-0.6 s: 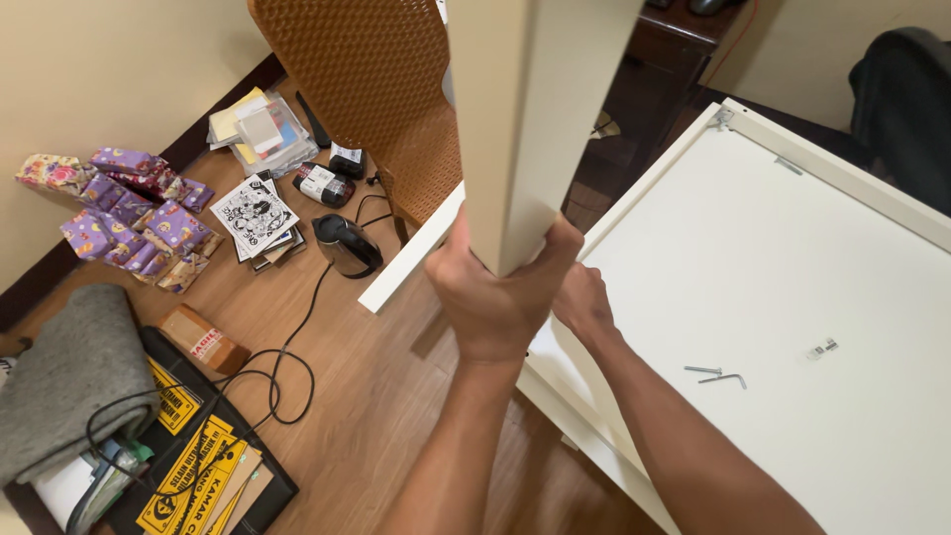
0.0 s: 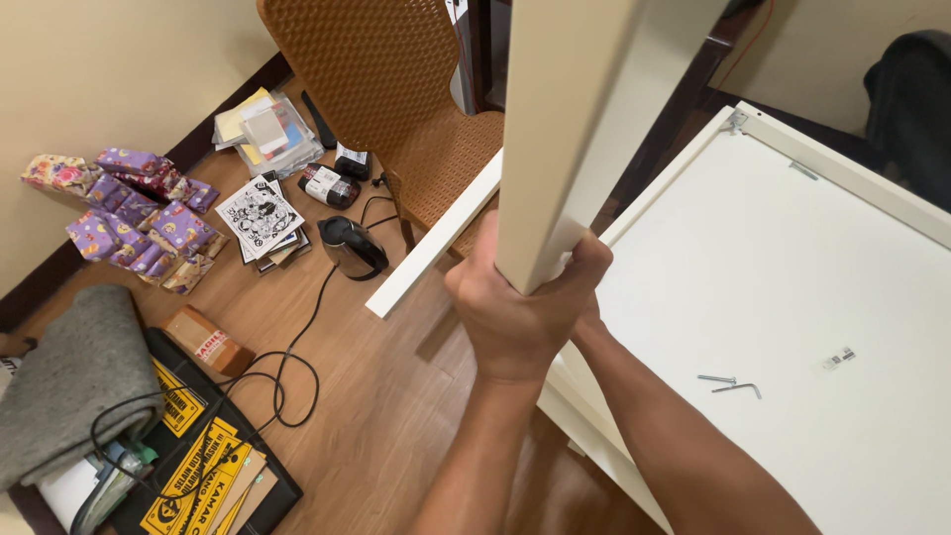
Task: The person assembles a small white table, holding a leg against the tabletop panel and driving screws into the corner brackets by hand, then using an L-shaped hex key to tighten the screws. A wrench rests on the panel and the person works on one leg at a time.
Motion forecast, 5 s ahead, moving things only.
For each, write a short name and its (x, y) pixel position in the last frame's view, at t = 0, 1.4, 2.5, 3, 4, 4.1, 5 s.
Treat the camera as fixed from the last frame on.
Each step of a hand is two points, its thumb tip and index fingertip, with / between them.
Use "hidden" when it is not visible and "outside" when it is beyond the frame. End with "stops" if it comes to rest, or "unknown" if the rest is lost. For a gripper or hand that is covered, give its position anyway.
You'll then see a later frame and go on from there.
silver wrench: hidden (544, 365) (582, 322) hidden hidden hidden (541, 357)
right hand: (516, 267)/(528, 238) (545, 384)/(548, 373) (591, 271)/(593, 296) (526, 253)/(528, 246) (525, 252)/(517, 256) (519, 255)/(515, 259) (543, 383)/(546, 372)

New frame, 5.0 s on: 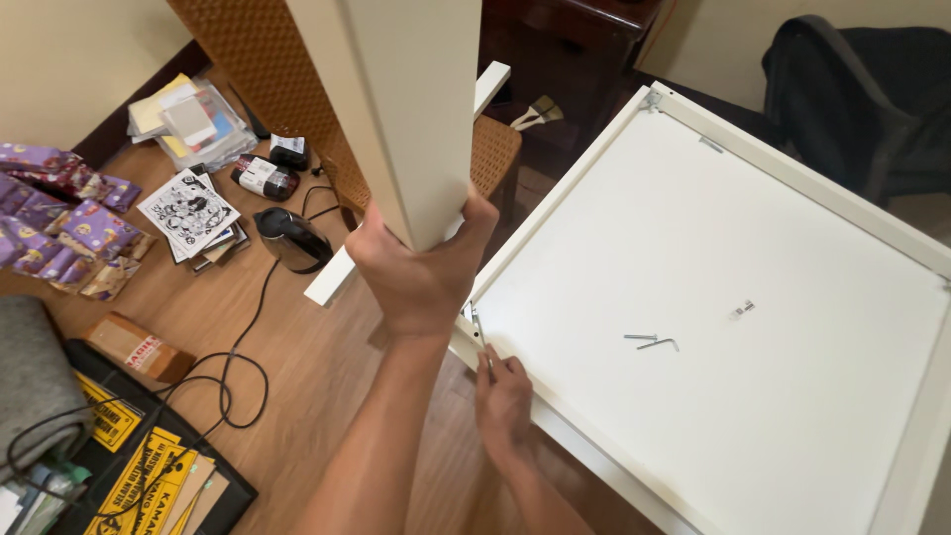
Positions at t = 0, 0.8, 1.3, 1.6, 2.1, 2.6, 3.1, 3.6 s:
silver wrench: (480, 333) (510, 341) (523, 285) (499, 298) hidden hidden hidden (488, 363)
left hand: (475, 188)/(452, 189) (473, 185)/(451, 192) (473, 195)/(450, 196) (475, 200)/(461, 204) (481, 208)/(449, 200) (478, 203)/(449, 202) (485, 202)/(454, 194) (477, 193)/(448, 188)
right hand: (483, 357)/(486, 346) (505, 355)/(512, 348) (539, 259)/(546, 278) (508, 253)/(513, 271) (457, 256)/(480, 248) (443, 247)/(463, 225) (441, 270)/(469, 232) (482, 371)/(485, 356)

